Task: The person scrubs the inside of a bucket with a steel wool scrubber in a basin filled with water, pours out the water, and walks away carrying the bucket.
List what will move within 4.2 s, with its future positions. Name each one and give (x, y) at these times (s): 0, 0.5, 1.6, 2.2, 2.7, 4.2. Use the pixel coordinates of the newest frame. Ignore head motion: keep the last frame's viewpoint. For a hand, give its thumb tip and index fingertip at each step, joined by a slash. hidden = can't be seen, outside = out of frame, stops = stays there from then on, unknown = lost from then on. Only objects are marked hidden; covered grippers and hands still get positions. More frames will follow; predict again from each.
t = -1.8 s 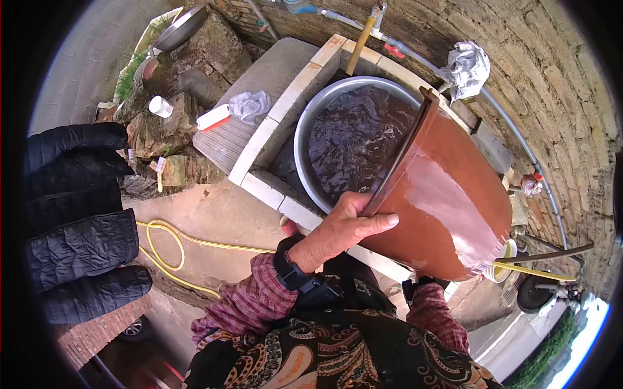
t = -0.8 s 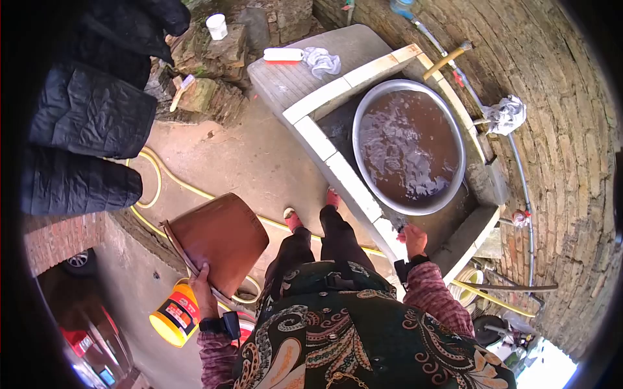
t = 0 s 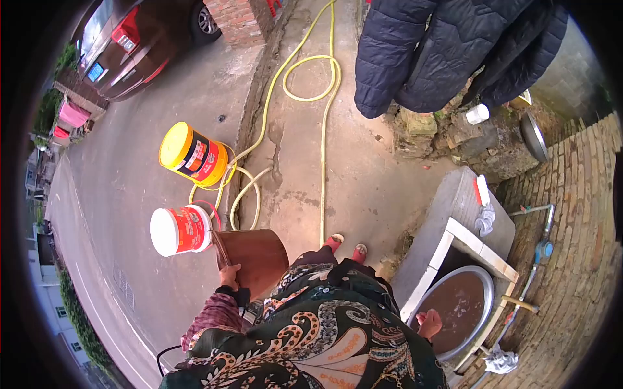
brown plastic bucket: (251, 259) (267, 297) (245, 234) (272, 288) (301, 304) (280, 286)
left hand: (239, 262)/(236, 264) (257, 306)/(255, 310) (243, 253)/(241, 257) (276, 295)/(277, 303) (300, 313)/(305, 319) (284, 297)/(285, 306)
right hand: (432, 311)/(426, 313) (438, 277)/(433, 282) (392, 208)/(397, 212) (380, 179)/(385, 181) (410, 184)/(414, 185) (410, 189)/(415, 189)

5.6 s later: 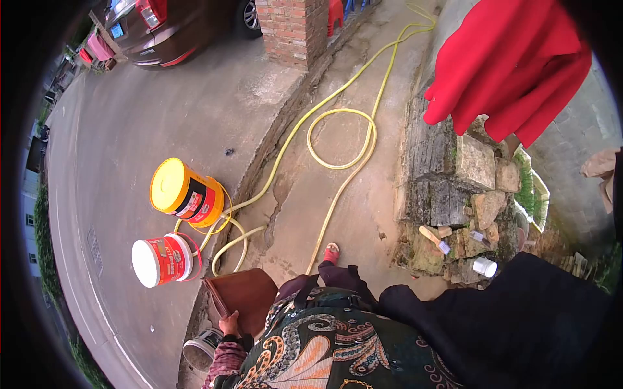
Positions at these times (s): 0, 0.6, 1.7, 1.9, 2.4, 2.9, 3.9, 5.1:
brown plastic bucket: (243, 298) (245, 207) (299, 65) (308, 56) (331, 30) (360, 11) outside outside
left hand: (238, 312)/(232, 317) (242, 222)/(237, 226) (294, 67)/(287, 71) (307, 58)/(301, 64) (335, 32)/(330, 33) (360, 10)/(356, 10) outside outside
right hand: (390, 299)/(390, 303) (390, 224)/(390, 227) (421, 73)/(419, 76) (418, 54)/(416, 57) (420, 19)/(419, 22) (434, 14)/(433, 16) (436, 0)/(436, 1) outside

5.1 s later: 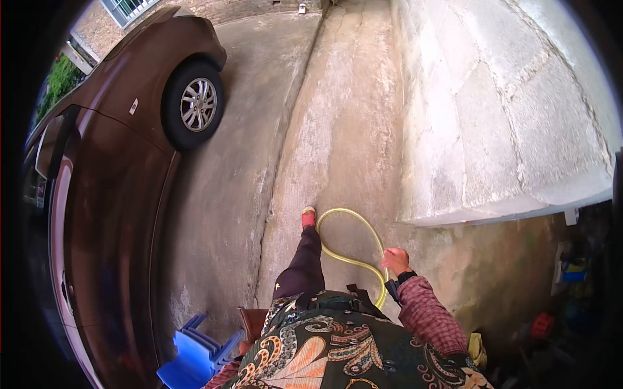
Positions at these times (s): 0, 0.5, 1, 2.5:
brown plastic bucket: (254, 323) (234, 194) (269, 100) outside
left hand: (261, 342)/(252, 344) (228, 207)/(217, 212) (262, 105)/(251, 111) outside
right hand: (386, 253)/(383, 256) (385, 186)/(384, 190) (401, 94)/(402, 99) outside

